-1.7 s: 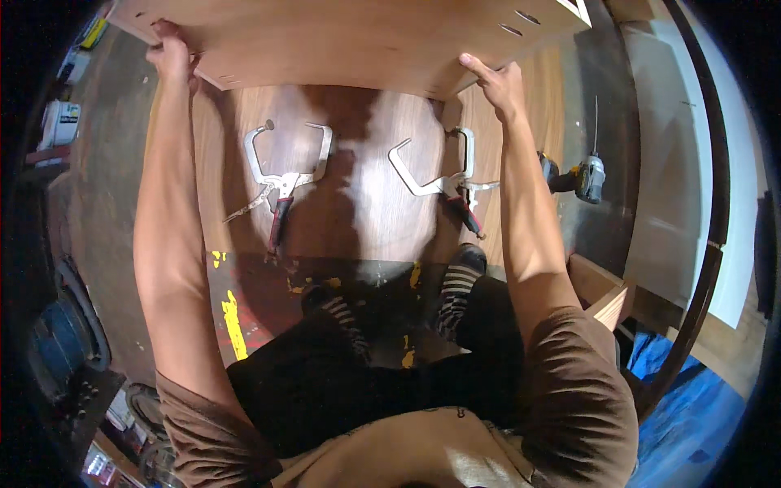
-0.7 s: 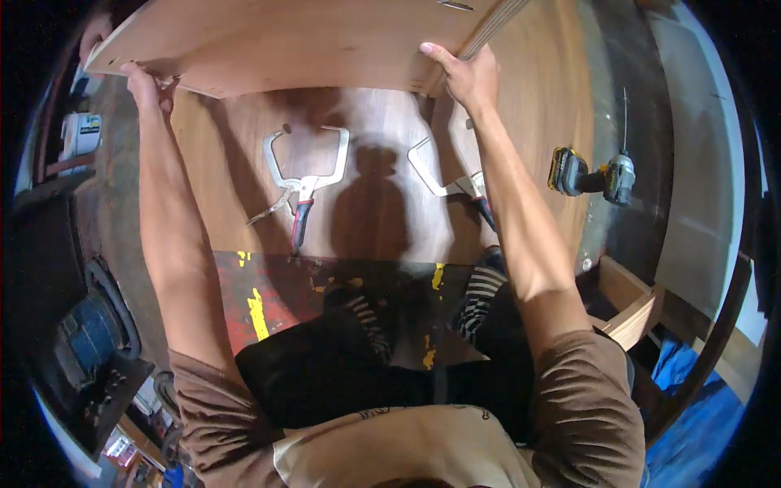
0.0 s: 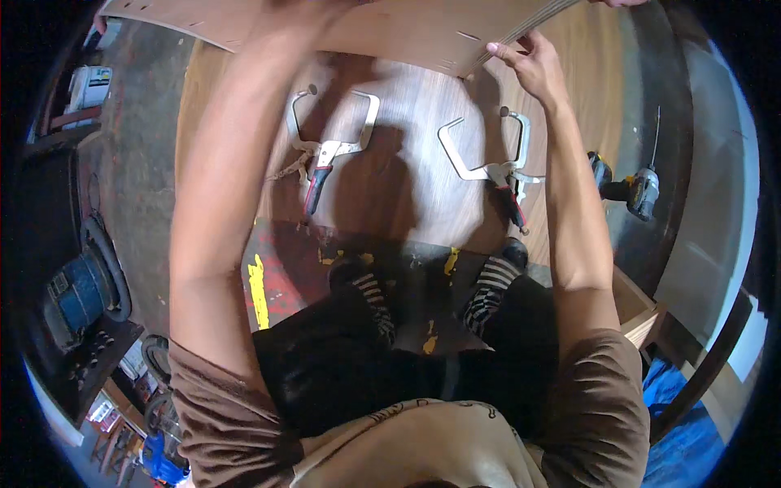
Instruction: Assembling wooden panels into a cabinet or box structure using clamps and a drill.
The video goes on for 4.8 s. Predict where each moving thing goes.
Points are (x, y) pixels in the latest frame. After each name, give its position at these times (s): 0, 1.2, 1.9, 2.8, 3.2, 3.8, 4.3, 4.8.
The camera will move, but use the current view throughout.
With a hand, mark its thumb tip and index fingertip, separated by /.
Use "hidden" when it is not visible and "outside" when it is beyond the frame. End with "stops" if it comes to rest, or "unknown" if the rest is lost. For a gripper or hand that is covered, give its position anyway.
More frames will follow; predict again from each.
plywood end panel with pocket holes: (366, 24) (399, 5) (432, 16) outside hidden outside outside (503, 17)
long wooden side panel: hidden hidden outside outside outside outside outside (571, 1)
right hand: (488, 41)/(499, 24) (506, 49)/(494, 29) (453, 83)/(482, 30) (450, 46)/(446, 28) (458, 33)/(454, 16) (462, 38)/(461, 20) (470, 60)/(458, 35) (509, 54)/(500, 29)

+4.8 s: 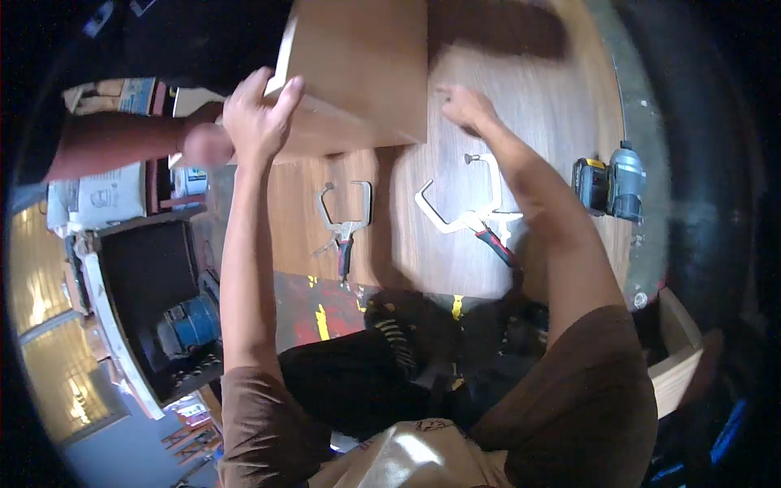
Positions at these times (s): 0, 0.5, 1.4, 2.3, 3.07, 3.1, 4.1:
plywood end panel with pocket holes: (311, 132) (238, 166) (242, 172) (251, 157) (306, 140) (302, 143) (278, 149)
long wooden side panel: (366, 55) (283, 72) (260, 40) (267, 52) (265, 47) (261, 51) (336, 85)
left hand: (295, 79)/(269, 85) (304, 72)/(279, 69) (290, 81)/(289, 64) (281, 74)/(300, 53) (302, 42)/(311, 17) (298, 48)/(307, 22) (272, 82)/(272, 57)
right hand: (442, 99)/(427, 80) (311, 96)/(278, 64) (307, 80)/(287, 59) (304, 79)/(287, 54) (312, 79)/(293, 45) (308, 81)/(288, 49) (354, 81)/(346, 50)

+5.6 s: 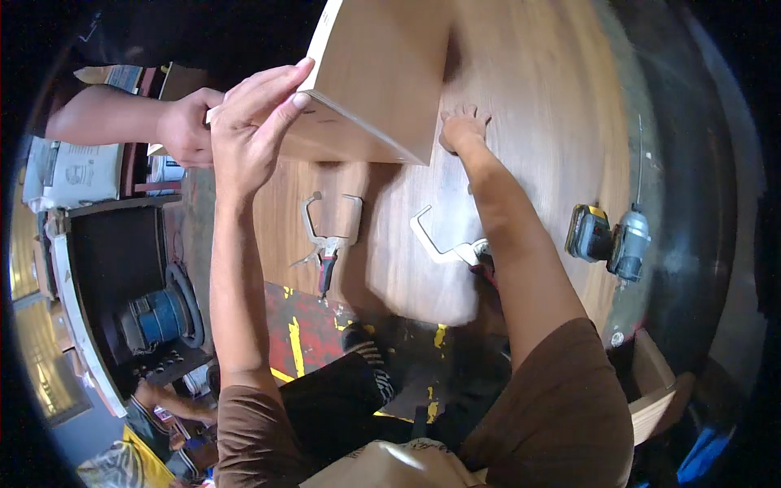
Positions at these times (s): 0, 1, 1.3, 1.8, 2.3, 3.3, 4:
plywood end panel with pocket holes: (311, 137) (319, 121) (299, 133) (287, 167) (242, 175) (268, 154) (258, 160)
long wooden side panel: (390, 61) (386, 72) (407, 61) stops
locking C-clamp with red and black handle: (464, 251) (464, 251) (464, 251) (464, 251) (464, 251) (464, 251) (481, 248)
left hand: (306, 92)/(308, 62) (299, 103)/(299, 71) (305, 96)/(307, 66) (314, 78)/(319, 51) (305, 80)/(329, 59) (344, 60)/(353, 45) (336, 60)/(368, 38)
right hand: (448, 121)/(450, 110) (447, 110)/(447, 86) (451, 130)/(451, 125) (494, 171)/(496, 164) (466, 195)/(468, 188) (502, 206)/(509, 194) (497, 288)/(517, 239)

